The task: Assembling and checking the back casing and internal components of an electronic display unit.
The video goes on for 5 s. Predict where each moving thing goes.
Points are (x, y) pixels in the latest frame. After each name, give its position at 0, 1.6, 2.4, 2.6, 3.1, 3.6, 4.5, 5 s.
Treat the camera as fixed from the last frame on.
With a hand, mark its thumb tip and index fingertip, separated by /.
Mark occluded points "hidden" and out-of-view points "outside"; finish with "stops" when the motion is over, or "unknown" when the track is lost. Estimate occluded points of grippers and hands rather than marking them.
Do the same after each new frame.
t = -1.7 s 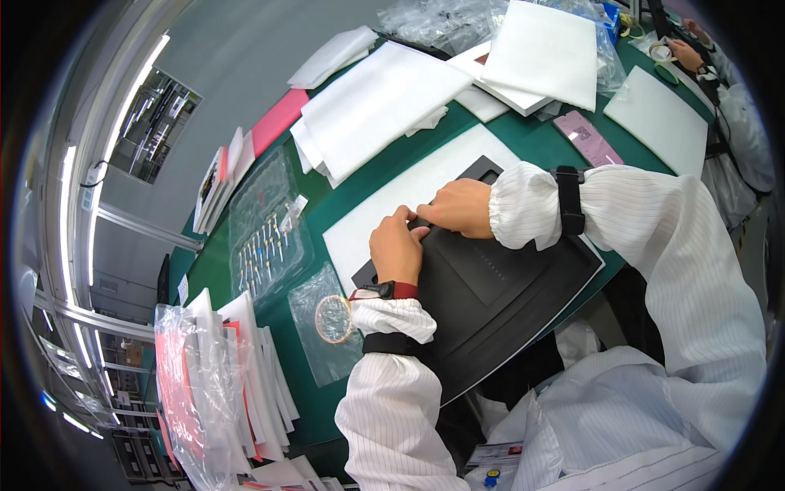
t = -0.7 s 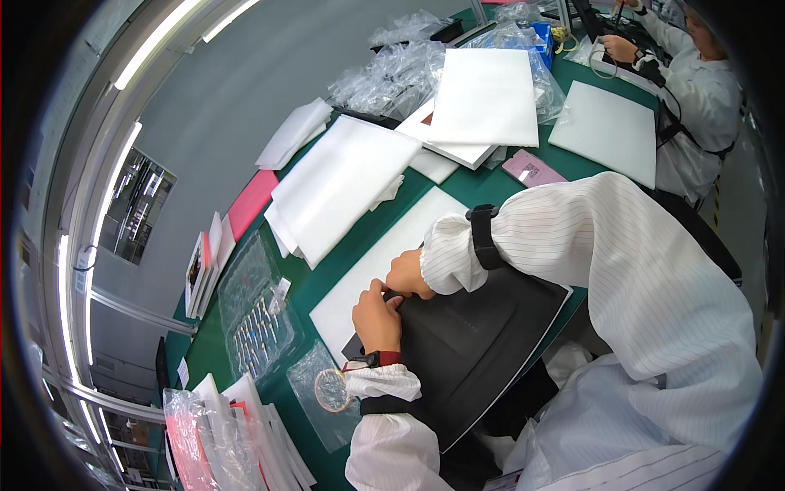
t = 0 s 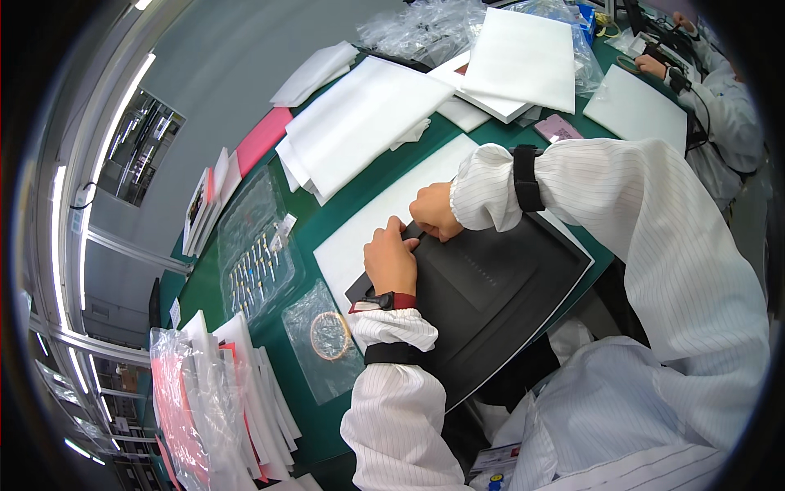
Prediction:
right hand: (447, 234)/(444, 233) (452, 235)/(448, 228) (452, 230)/(449, 223) (454, 231)/(447, 228) (449, 230)/(440, 223) (449, 229)/(427, 223) (461, 228)/(456, 224) (447, 227)/(448, 227)

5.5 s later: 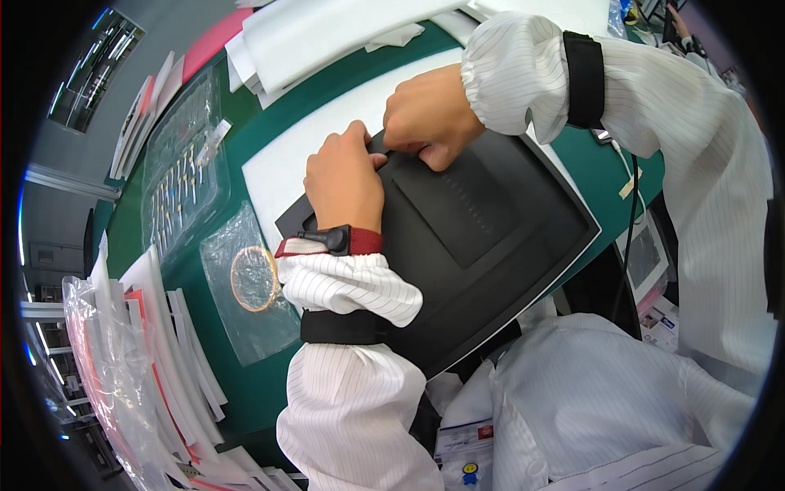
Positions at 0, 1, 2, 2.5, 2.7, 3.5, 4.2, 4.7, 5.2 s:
large black back cover: (444, 233) (444, 233) (444, 233) (444, 233) (444, 233) (437, 222) (438, 199) (350, 186) (172, 300)
black plastic stand plate: (446, 209) (414, 207) (394, 246) (381, 260) (377, 267) (263, 349) (263, 349) (263, 349) hidden
left hand: (372, 156)/(361, 147) (324, 236)/(346, 206) (320, 297)/(315, 253) (324, 318)/(302, 285) (321, 324)/(307, 295) (331, 364)/(308, 344) (412, 350)/(399, 350) (400, 331)/(352, 316) (325, 377)/(289, 363)
right hand: (436, 151)/(435, 140) (575, 172)/(574, 170) (576, 174)/(580, 160) (573, 162)/(576, 154) (566, 160)/(575, 145) (525, 166)/(532, 144) (523, 156)/(538, 149) outside/(482, 54) (499, 236)/(492, 227)

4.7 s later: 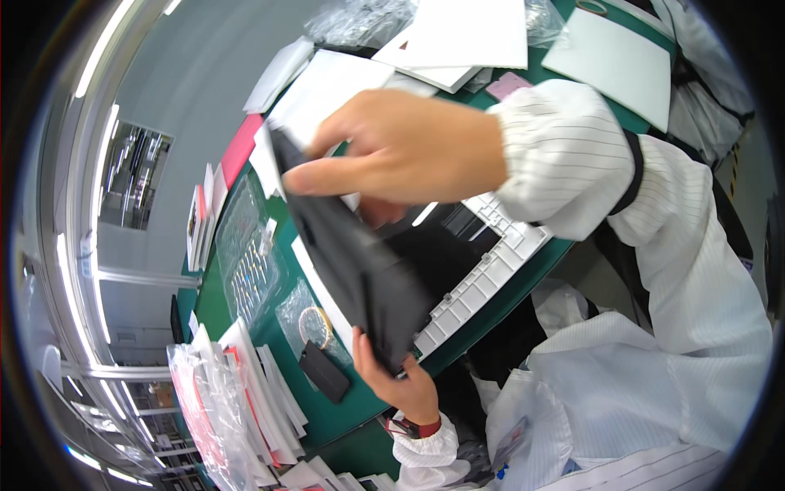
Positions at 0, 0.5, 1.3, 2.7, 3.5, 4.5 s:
large black back cover: (350, 258) (259, 346) (256, 365) (258, 363) (254, 356) (266, 356)
left hand: (400, 346)/(362, 338) (348, 377)/(331, 373) (344, 385)/(326, 383) (344, 385)/(325, 382) (346, 386)/(326, 385) (331, 403)/(311, 404)
right hand: (305, 190)/(340, 189) (422, 273)/(422, 266) (429, 345)/(427, 333) (408, 324)/(407, 315) (487, 213)/(479, 208) (494, 249)/(484, 242)

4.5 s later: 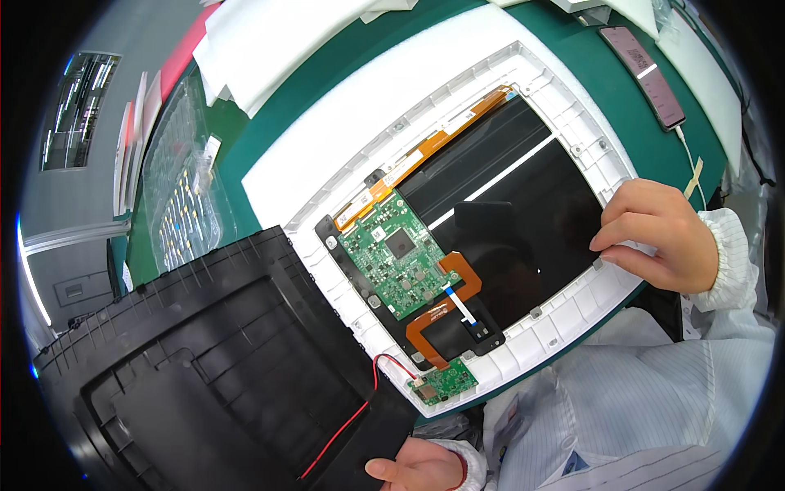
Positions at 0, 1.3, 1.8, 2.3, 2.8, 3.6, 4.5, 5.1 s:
large black back cover: (221, 387) (527, 209) (513, 221) (503, 226) (499, 238) (491, 223) stops
left hand: (351, 468)/(308, 455) (448, 398)/(473, 369) (490, 357)/(535, 324) (502, 353)/(527, 325) (491, 372)/(516, 348) (505, 369)/(502, 322) (643, 234)/(678, 160) (632, 150)/(661, 104)
right hand: (614, 256)/(611, 245) (737, 185)/(677, 156) (655, 206)/(637, 160) (639, 203)/(631, 161) (615, 220)/(617, 183) (610, 211)/(619, 185) (610, 148)/(606, 139) (545, 151)/(541, 150)

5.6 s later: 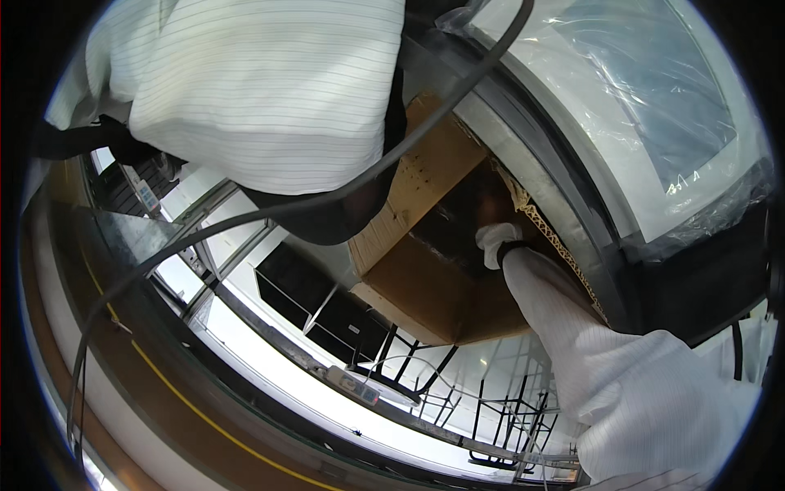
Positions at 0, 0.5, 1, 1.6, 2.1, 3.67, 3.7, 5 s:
black plastic stand plate: hidden hidden (498, 259) (701, 465) outside outside outside outside
clear plastic bag: hidden hidden (498, 260) (707, 428) outside outside outside outside
bagged black stand plate: hidden hidden (498, 262) hidden outside outside stops
left hand: (516, 476)/outside (513, 474)/outside outside outside outside outside outside outside
right hand: (492, 245)/(490, 248) (498, 220)/(494, 217) (493, 272)/(521, 243) unknown

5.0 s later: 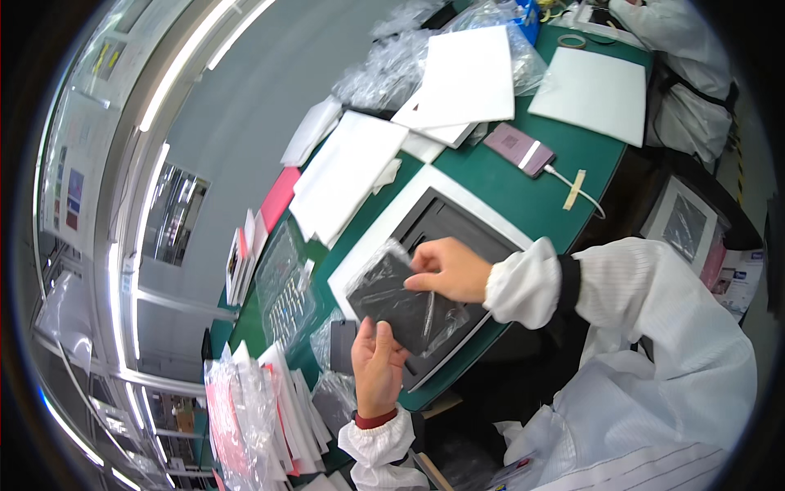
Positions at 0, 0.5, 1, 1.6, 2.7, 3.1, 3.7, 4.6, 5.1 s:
large black back cover: (451, 239) (451, 239) (451, 239) (451, 239) (451, 239) (451, 239) (451, 239) (425, 285) (352, 285)
black plastic stand plate: (402, 304) (356, 307) (362, 302) (338, 290) (375, 290) (423, 251) (382, 271) (359, 362) (359, 362)
clear plastic bag: (405, 304) (353, 300) (356, 299) (334, 293) (258, 337) (320, 383) stops
left hand: (377, 331)/(381, 309) (331, 324)/(333, 322) (326, 308)/(315, 323) (318, 305)/(309, 291) (243, 361)/(226, 358) (305, 395)/(266, 398) (388, 289)/(387, 280) (371, 371)/(354, 357) (409, 368)/(392, 367)
right hand: (408, 284)/(418, 277) (373, 307)/(376, 296) (362, 297)/(362, 294) (372, 306)/(370, 293) (383, 279)/(385, 270) (442, 236)/(431, 216) (420, 259)/(420, 246) (471, 215)/(479, 205) (430, 285)/(437, 283)

